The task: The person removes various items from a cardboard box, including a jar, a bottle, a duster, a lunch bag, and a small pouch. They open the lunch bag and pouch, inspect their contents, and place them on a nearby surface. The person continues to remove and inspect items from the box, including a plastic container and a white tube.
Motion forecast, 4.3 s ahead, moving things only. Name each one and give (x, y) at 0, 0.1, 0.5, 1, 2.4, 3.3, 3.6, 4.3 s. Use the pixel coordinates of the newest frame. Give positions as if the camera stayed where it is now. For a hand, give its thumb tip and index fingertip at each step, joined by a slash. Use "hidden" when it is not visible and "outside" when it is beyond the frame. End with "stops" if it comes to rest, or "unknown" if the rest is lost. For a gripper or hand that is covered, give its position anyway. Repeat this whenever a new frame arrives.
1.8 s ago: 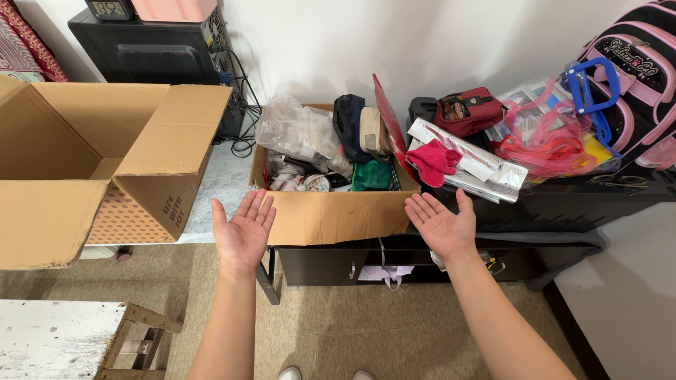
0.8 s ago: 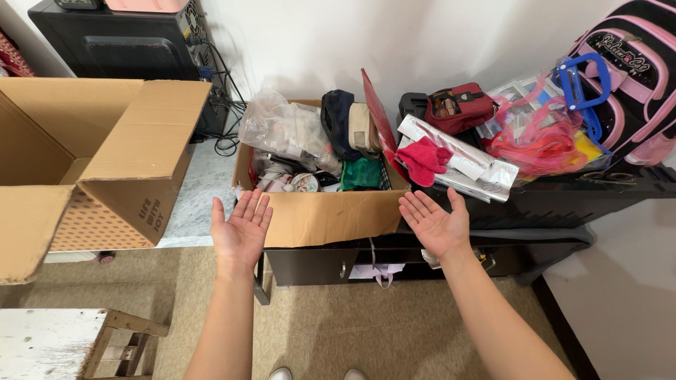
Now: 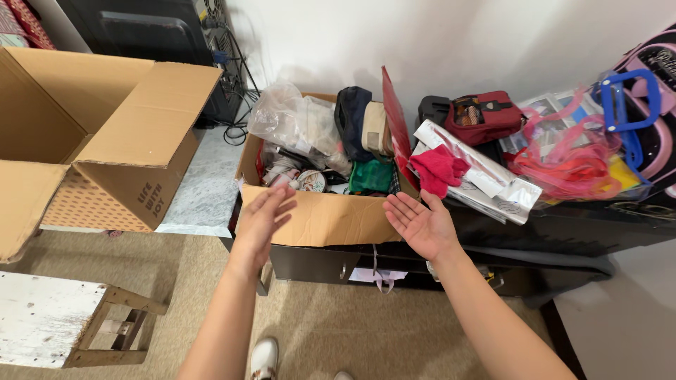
large empty cardboard box printed LIFE WITH JOY: (72, 146) (72, 146) (72, 146) (53, 137) (97, 165) stops
round jar with brown-rimmed lid: (309, 182) (309, 182) (309, 182) (309, 182) (322, 206) (319, 203) (317, 201) (308, 202)
left hand: (279, 191)/(287, 187) (278, 182)/(278, 172) (217, 148)/(218, 112) (169, 156)/(177, 125) (281, 184)/(274, 168) (295, 192)/(285, 177) (292, 189)/(284, 174) (291, 189)/(272, 169)
right hand: (424, 191)/(401, 195) (416, 188)/(394, 192) (356, 171)/(340, 176) (328, 167)/(314, 171) (330, 202)/(339, 203) (320, 208)/(331, 196) (334, 209)/(331, 203) (325, 206)/(299, 183)

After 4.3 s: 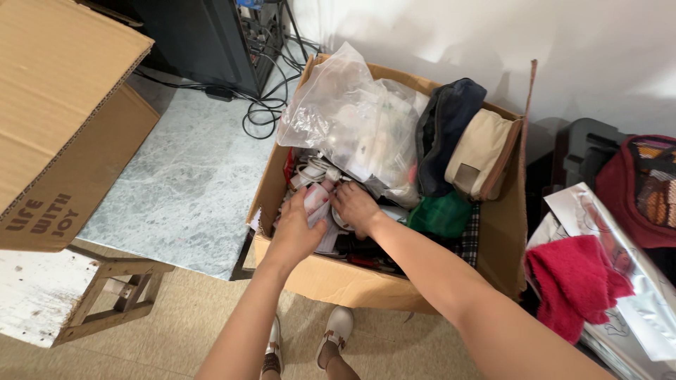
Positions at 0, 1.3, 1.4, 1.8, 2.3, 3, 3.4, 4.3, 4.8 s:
round jar with brown-rimmed lid: (340, 214) (194, 201) (199, 192) (201, 180) stops
white sheet of paper: (327, 239) (327, 239) (327, 239) (327, 239) (327, 239) (327, 223) (337, 220) (399, 269) outside
left hand: (324, 221)/(300, 184) (177, 209)/(163, 215) (183, 202)/(167, 205) (210, 198)/(170, 162) (315, 197)/(314, 194) (317, 233)/(295, 206) (319, 231)/(315, 217) (364, 230)/(336, 183) (426, 331)/(428, 312)
right hand: (363, 231)/(333, 192) (340, 192)/(357, 166) (361, 196)/(376, 177) (382, 213)/(390, 205) (394, 214)/(395, 201) (378, 228)/(380, 215) (369, 229)/(373, 215) (414, 242)/(426, 213) outside

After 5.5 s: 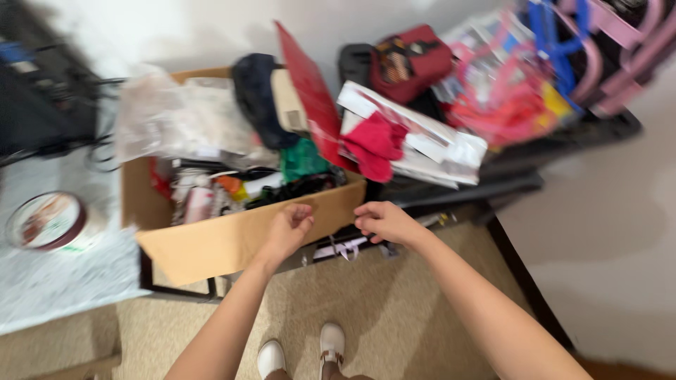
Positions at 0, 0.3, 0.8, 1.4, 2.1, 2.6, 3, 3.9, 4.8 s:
pink bottle: (198, 204) (198, 204) (210, 212) (187, 215) (113, 191) (85, 257) (49, 255) stops
white fluffy round duster head: hidden hidden (202, 207) (202, 207) (202, 207) (202, 207) (202, 207) (196, 186) (175, 133)
left hand: (312, 216)/(311, 207) (211, 214)/(211, 209) (129, 208)/(131, 199) (142, 210)/(143, 195) (154, 222)/(99, 210) (133, 257)/(90, 267) (164, 237)/(134, 239) (193, 200)/(162, 180) (185, 163)/(177, 140)
right hand: (360, 222)/(356, 215) (288, 205)/(281, 197) (226, 206)/(212, 202) (237, 225)/(229, 203) (124, 152)/(107, 137) (217, 189)/(212, 180) (274, 191)/(273, 189) (232, 189)/(228, 195) (189, 148)/(167, 124)

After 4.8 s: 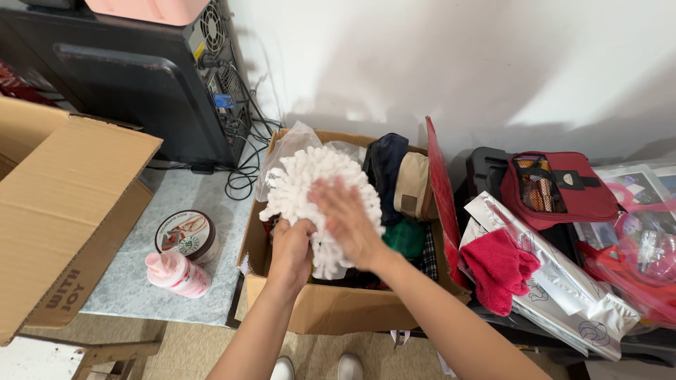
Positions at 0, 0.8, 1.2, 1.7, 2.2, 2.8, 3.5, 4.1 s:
white fluffy round duster head: (322, 206) (377, 212) (446, 199) (537, 195) (552, 191) (570, 195) stops
beige lunch bag with foil lining: (415, 186) (415, 186) (415, 186) (415, 186) (415, 186) (415, 186) (415, 182) (429, 187)
cardboard box with a red-backed flap: (351, 237) (351, 237) (351, 237) (351, 237) (351, 237) (351, 237) (345, 231) (367, 229)
left hand: (312, 225)/(310, 201) (368, 216)/(352, 177) (368, 198)/(363, 176) (445, 204)/(441, 186) (426, 205)/(420, 182) (343, 216)/(336, 200) (416, 207)/(409, 197) (395, 177)/(389, 182)
right hand: (330, 223)/(314, 193) (401, 210)/(396, 200) (482, 197)/(483, 183) (583, 180)/(630, 165) (506, 207)/(520, 186) (403, 270)/(395, 242) (469, 218)/(482, 203) (470, 211)/(473, 191)

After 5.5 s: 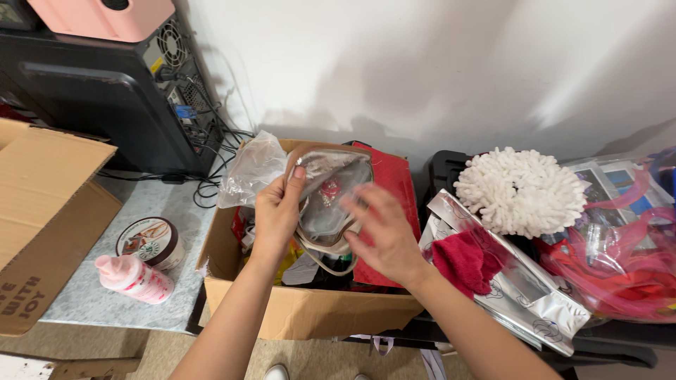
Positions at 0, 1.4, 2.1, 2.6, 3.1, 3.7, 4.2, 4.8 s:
beige lunch bag with foil lining: (330, 201) (261, 217) (301, 213) (312, 217) (284, 222) (281, 214) (270, 212) (327, 185)
clear plastic bag with purple and pink items: hidden (274, 218) (303, 216) (315, 214) (289, 225) (286, 222) (298, 222) (356, 197)
left hand: (300, 172)/(313, 185) (240, 197)/(236, 186) (267, 173)/(278, 193) (278, 178)/(292, 183) (241, 194)/(252, 195) (245, 199)/(250, 191) (190, 160)/(203, 165) (244, 145)/(254, 155)
right hand: (348, 237)/(349, 199) (327, 228)/(336, 202) (331, 253)/(321, 232) (326, 241)/(308, 223) (395, 175)/(397, 165) (300, 283)/(294, 249) (347, 257)/(341, 250) (351, 237)/(355, 231)

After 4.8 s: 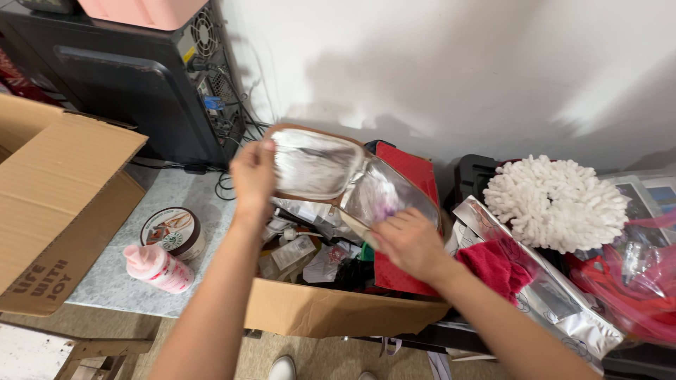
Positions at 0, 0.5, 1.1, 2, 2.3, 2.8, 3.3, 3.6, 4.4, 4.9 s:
beige lunch bag with foil lining: (354, 185) (357, 206) (349, 215) (311, 203) (323, 209) (298, 206) (314, 199) (387, 177) (423, 218) (321, 256)
clear plastic bag with purple and pink items: (380, 197) (383, 221) (377, 221) (351, 214) (338, 231) (329, 230) (326, 235) (391, 214) (424, 269) (313, 315)
left hand: (270, 140)/(279, 150) (324, 216)/(295, 221) (328, 216)/(344, 215) (283, 203)/(311, 196) (292, 201)/(320, 200) (265, 188)/(293, 199) (276, 169)/(293, 174) (371, 181)/(353, 161) (405, 223)/(390, 207) (275, 262)/(287, 249)
right hand: (374, 238)/(378, 232) (390, 248)/(390, 243) (362, 243)/(397, 208) (374, 213)/(374, 198) (358, 246)/(329, 207) (349, 210)/(349, 186) (363, 223)/(358, 209) (439, 208)/(438, 190) (451, 216)/(469, 153) (346, 256)/(367, 194)

